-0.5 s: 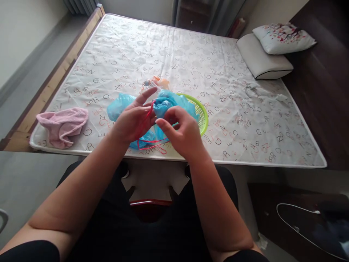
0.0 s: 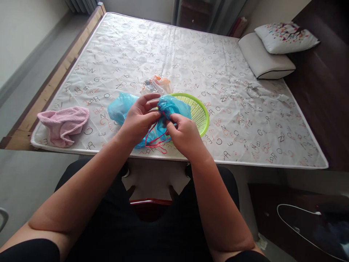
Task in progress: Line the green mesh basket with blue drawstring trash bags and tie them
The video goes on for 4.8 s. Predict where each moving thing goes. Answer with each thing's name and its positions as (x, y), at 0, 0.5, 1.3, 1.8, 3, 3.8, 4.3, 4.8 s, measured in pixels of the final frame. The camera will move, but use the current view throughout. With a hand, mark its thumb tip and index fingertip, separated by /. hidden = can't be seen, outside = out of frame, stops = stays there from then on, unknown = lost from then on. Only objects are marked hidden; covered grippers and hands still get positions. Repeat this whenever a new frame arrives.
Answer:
blue trash bag with red drawstring: (171, 113) (169, 123) (171, 127) (171, 131) (176, 130) (176, 130) (178, 127) (178, 114)
left hand: (161, 116)/(160, 97) (154, 111)/(153, 97) (155, 131)/(152, 128) (160, 141)/(155, 134) (164, 146)/(169, 139) (165, 138)/(166, 132) (172, 122)/(174, 112) (147, 104)/(149, 101)
right hand: (168, 122)/(167, 126) (198, 105)/(195, 102) (195, 138)/(194, 129) (189, 150)/(181, 145) unknown

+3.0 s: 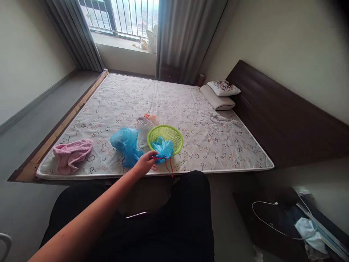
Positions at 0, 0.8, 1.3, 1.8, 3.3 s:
blue trash bag with red drawstring: (162, 148) (162, 149) (163, 147) (164, 139) (149, 157)
left hand: (156, 159)/(158, 155) (156, 154)/(157, 151) (160, 143)/(160, 138) (144, 134)/(144, 132) (142, 142)/(145, 139)

